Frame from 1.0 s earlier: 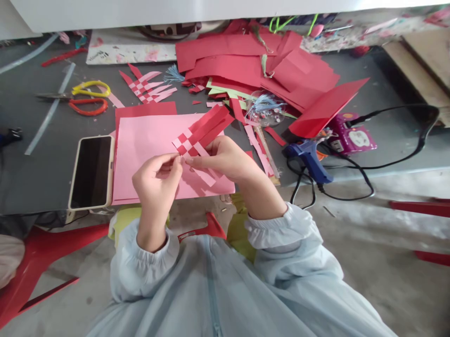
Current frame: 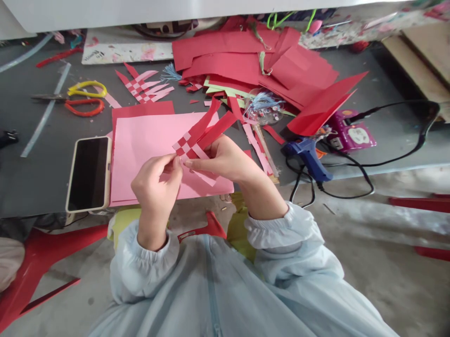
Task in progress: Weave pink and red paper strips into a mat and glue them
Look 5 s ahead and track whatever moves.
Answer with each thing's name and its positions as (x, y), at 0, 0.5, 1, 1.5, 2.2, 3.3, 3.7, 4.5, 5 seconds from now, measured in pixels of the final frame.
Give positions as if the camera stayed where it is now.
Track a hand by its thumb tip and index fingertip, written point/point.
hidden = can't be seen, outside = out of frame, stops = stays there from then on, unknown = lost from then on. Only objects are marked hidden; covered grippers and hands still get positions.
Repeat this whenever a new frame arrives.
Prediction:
red and pink woven paper mat: (198, 142) (196, 142) (191, 144) (187, 142) (186, 140) (179, 145) stops
left hand: (175, 161)/(179, 159) (179, 155)/(177, 160) (175, 159)/(175, 164) (176, 157)/(175, 162) (189, 163)/(180, 174) (182, 161)/(178, 178) (185, 162)/(176, 181) (182, 161)/(176, 179) (183, 161)/(179, 179)
right hand: (181, 167)/(200, 168) (180, 168)/(190, 166) (189, 135)/(195, 146) (182, 147)/(191, 155) (182, 147)/(191, 157) (181, 161)/(188, 160) (183, 151)/(189, 157) (195, 131)/(203, 145) (186, 142)/(194, 157)

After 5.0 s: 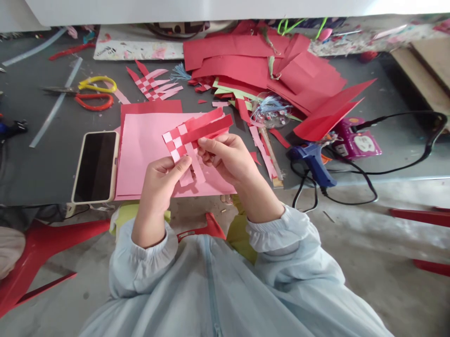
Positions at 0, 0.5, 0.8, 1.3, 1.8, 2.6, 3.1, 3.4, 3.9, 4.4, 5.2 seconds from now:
red and pink woven paper mat: (190, 139) (188, 142) (187, 141) (188, 142) (189, 137) (194, 136) (198, 136) (199, 137) (193, 141) (191, 145) (195, 152)
left hand: (190, 158)/(185, 175) (194, 157)/(189, 153) (194, 155)/(188, 152) (190, 154)/(187, 151) (177, 153)/(171, 157) (189, 156)/(178, 156) (189, 154)/(185, 154) (193, 153)/(187, 155) (183, 149)/(180, 153) (180, 148)/(177, 152) (185, 152)/(184, 154)
right hand: (196, 139)/(202, 154) (191, 144)/(199, 159) (192, 142)/(193, 157) (192, 142)/(195, 155) (203, 135)/(225, 150) (187, 147)/(191, 142) (193, 150)/(190, 149) (193, 149)/(190, 149) (200, 144)/(192, 148) (201, 150)/(207, 158) (200, 169)/(206, 172)

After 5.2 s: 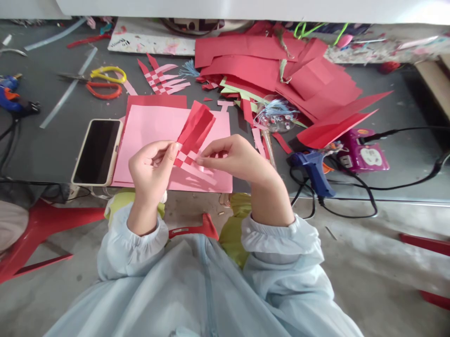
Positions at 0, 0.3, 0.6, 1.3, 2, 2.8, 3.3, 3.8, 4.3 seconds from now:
red and pink woven paper mat: (191, 146) (195, 148) (194, 143) (192, 131) (190, 134) (190, 135) (193, 134) stops
left hand: (180, 144)/(179, 146) (183, 150)/(184, 150) (173, 142)/(177, 145) (198, 155)/(178, 172) (196, 155)/(183, 167) (195, 158)/(185, 165) (197, 159)/(188, 153) (182, 147)/(177, 152) (181, 148)/(178, 153)
right hand: (194, 163)/(200, 167) (192, 165)/(203, 167) (186, 159)/(197, 165) (184, 137)/(204, 163) (186, 137)/(212, 161) (190, 136)/(211, 161) (186, 143)/(191, 151) (186, 149)/(189, 145) (187, 149)/(191, 148)

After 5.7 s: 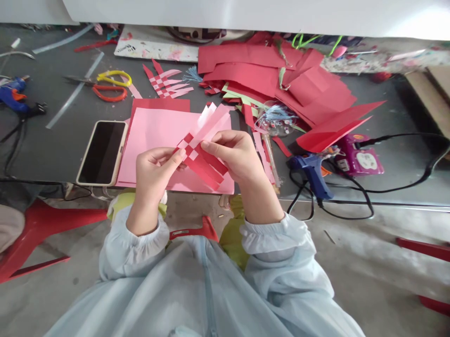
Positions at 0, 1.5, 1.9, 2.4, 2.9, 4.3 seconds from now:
red and pink woven paper mat: (201, 148) (203, 164) (202, 162) stops
left hand: (187, 149)/(184, 156) (198, 159)/(191, 159) (193, 152)/(189, 156) (193, 153)/(189, 156) (192, 153)/(189, 149) (202, 162)/(188, 170)
right hand: (199, 143)/(205, 153) (190, 150)/(205, 159) (191, 147)/(208, 157) (192, 147)/(209, 157) (195, 142)/(208, 154) (191, 152)/(202, 154)

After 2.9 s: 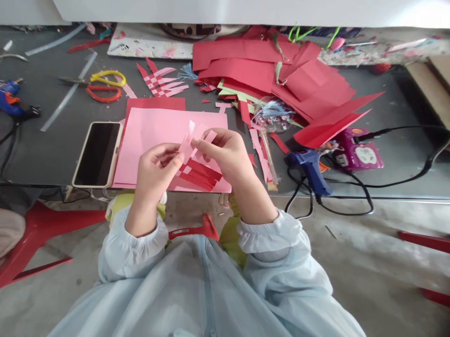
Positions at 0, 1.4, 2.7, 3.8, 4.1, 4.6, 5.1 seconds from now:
red and pink woven paper mat: (195, 161) (195, 160) (202, 148) (201, 156) (187, 146) stops
left hand: (187, 153)/(184, 149) (197, 161)/(184, 170) (192, 155)/(191, 162) (196, 165)/(188, 163) (181, 150)/(175, 154) (182, 148)/(178, 151) (178, 148)/(176, 152)
right hand: (188, 142)/(203, 153) (185, 152)/(198, 153) (194, 138)/(214, 154) (198, 171)/(194, 178) (233, 154)/(227, 133) (245, 124)/(221, 140) (211, 142)/(217, 147)

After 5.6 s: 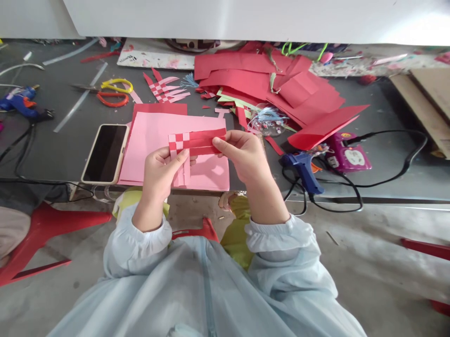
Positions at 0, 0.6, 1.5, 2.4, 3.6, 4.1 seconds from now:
red and pink woven paper mat: (188, 147) (188, 147) (195, 153) (200, 149) hidden (188, 151)
left hand: (193, 150)/(189, 152) (193, 149)/(187, 153) (196, 157)/(190, 162) (203, 175)/(196, 184) unknown
right hand: (211, 139)/(220, 151) (211, 138)/(220, 149) (224, 125)/(219, 125) (203, 138)/(203, 142) (211, 109)/(203, 110) (239, 111)/(229, 112)

